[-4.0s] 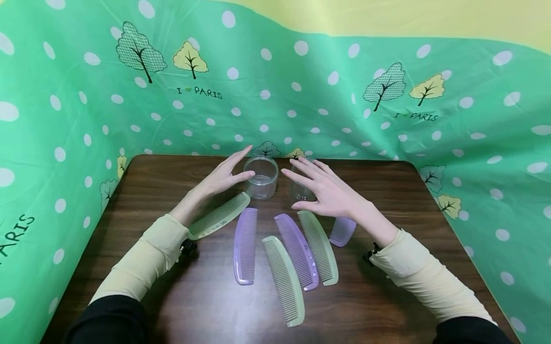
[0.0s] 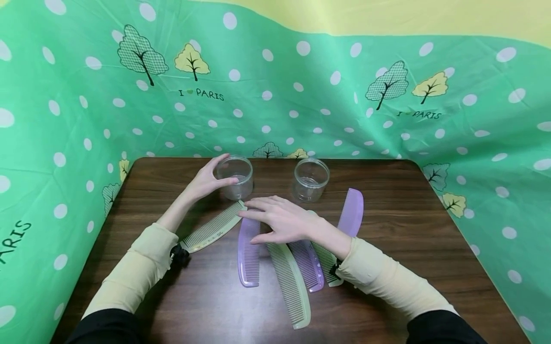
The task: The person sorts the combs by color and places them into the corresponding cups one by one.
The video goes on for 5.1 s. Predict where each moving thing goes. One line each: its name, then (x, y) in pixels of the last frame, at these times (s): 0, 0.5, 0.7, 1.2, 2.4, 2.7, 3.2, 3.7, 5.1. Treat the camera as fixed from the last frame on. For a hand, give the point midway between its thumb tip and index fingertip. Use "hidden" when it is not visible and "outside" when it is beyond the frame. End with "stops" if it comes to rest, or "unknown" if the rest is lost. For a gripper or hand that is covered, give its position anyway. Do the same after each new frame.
light green comb: (214, 227) (214, 227) (214, 227) (214, 227) (211, 226) (212, 225) (216, 225) (222, 222) (232, 198)
right hand: (252, 230) (238, 237) (231, 238) (220, 237) (216, 236) (218, 235) (221, 232) (227, 227) (244, 200)

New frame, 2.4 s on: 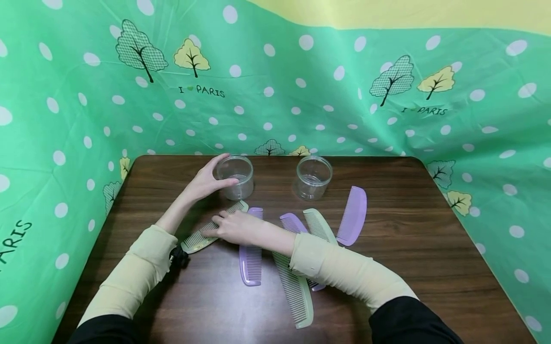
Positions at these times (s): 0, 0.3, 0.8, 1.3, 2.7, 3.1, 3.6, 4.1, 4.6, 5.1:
light green comb: (213, 229) (213, 228) (218, 228) (225, 226) (236, 202) (237, 187) (236, 173) (238, 163) (240, 158) (242, 155)
left hand: (241, 167) (240, 167) (240, 167) (240, 167) (240, 167) (238, 167) (241, 170) (243, 171) (243, 174) (246, 176)
right hand: (218, 235) (219, 234) (222, 231) (229, 226) (246, 199) (250, 185) (252, 176) (254, 167) (258, 160) (259, 157)

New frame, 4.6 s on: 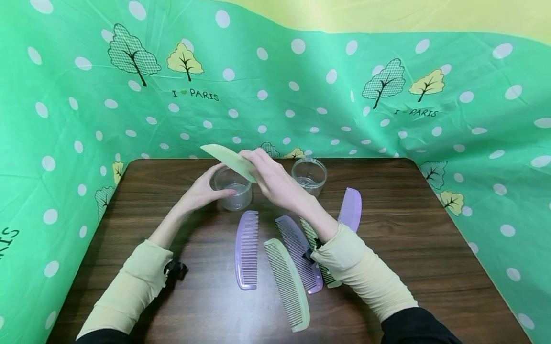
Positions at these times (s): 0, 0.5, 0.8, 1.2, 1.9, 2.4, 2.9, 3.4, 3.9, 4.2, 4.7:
light green comb: (230, 161) (233, 158) (236, 155) (240, 154) (244, 159) (245, 165) (246, 167) (246, 169) (246, 174) (245, 178) (245, 181)
left hand: (238, 177) (241, 179) (241, 180) (244, 182) stops
right hand: (252, 162) (253, 160) (253, 157) (255, 156) (257, 158) (258, 162) (258, 164) (259, 168) (260, 171) (261, 171) (265, 163)

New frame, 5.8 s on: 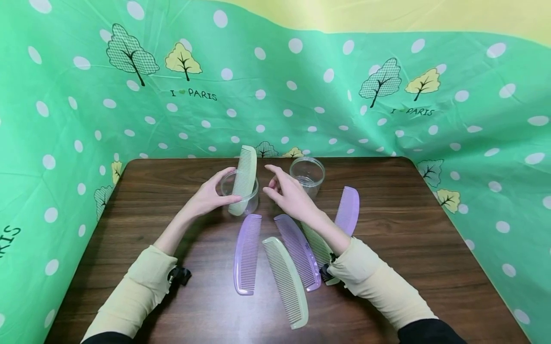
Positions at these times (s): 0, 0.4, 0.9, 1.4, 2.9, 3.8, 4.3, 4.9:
right hand: (272, 177) (273, 184) (275, 191) (276, 199) (277, 231) (279, 245) (280, 252) (281, 260)

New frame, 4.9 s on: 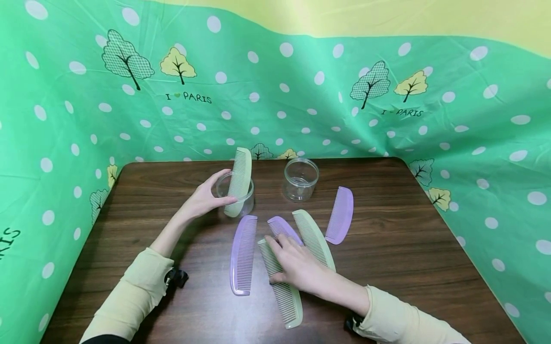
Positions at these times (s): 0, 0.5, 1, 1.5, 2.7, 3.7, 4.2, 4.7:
light green comb: (282, 283) (281, 283) (280, 283) (280, 283) (281, 270) (280, 245) (278, 230) (274, 214)
right hand: (276, 260) (274, 266) (275, 264) (277, 261) (279, 241) (281, 217) (281, 200) (279, 186)

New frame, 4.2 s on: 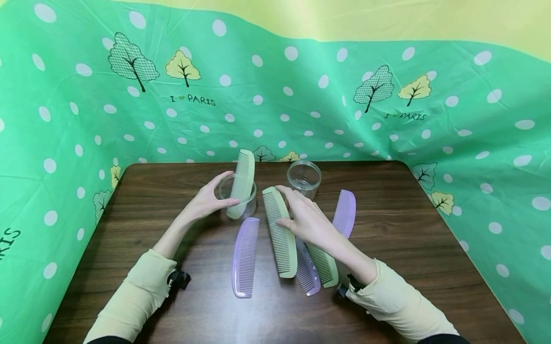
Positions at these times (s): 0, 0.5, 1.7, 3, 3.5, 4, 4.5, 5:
light green comb: (281, 232) (278, 216) (269, 185) (258, 155) (253, 156) (248, 165) (246, 174) (244, 184)
right hand: (284, 203) (283, 188) (278, 158) (272, 132) (267, 134) (261, 144) (260, 152) (262, 160)

